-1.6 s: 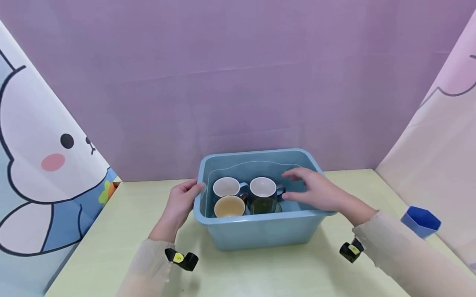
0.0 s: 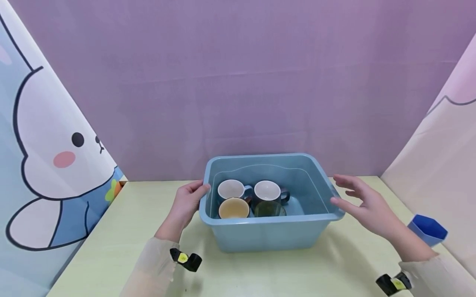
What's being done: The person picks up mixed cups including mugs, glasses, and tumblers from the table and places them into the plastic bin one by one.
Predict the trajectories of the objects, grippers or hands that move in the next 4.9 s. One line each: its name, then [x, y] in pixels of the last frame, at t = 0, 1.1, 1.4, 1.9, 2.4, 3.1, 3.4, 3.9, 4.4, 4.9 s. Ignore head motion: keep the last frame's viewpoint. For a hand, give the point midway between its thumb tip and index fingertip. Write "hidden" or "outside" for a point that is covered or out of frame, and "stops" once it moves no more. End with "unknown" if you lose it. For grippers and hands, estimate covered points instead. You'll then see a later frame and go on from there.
right hand: [332, 189] [374, 200] [383, 203] [395, 202] [408, 203] [417, 206] [421, 209] [422, 211] [421, 213] [423, 218]

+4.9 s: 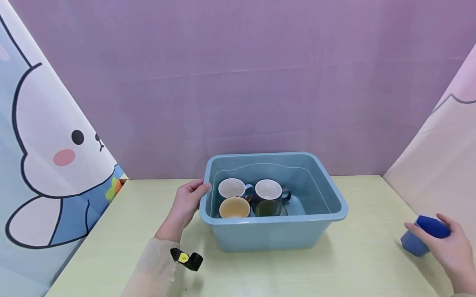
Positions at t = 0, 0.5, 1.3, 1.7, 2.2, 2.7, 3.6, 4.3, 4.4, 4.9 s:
blue hexagonal plastic cup: [424, 235] [425, 236] [411, 227] [404, 223] [398, 219] [390, 210] [378, 195] [371, 184] [369, 182] [358, 176]
right hand: [427, 218] [428, 224] [412, 214] [404, 210] [396, 204] [391, 196] [378, 184] [372, 171] [370, 169] [363, 161]

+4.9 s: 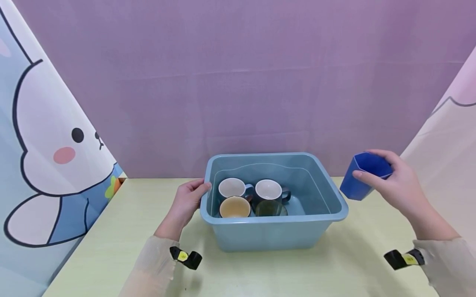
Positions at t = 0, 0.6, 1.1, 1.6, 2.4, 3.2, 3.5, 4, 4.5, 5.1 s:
blue hexagonal plastic cup: [365, 176] [352, 173] [337, 174] [326, 176] [307, 182] [295, 186] [293, 188] [291, 192] [291, 196] [290, 198]
right hand: [363, 162] [349, 160] [333, 162] [319, 165] [299, 172] [288, 179] [286, 180] [285, 185] [285, 189] [285, 195]

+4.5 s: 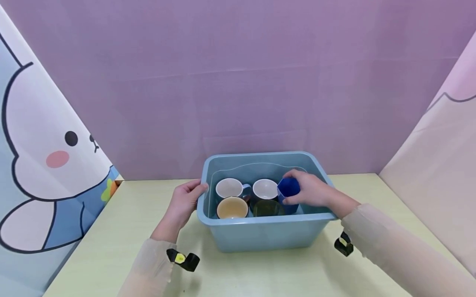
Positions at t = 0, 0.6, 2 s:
right hand: [282, 189] [282, 194] [285, 201]

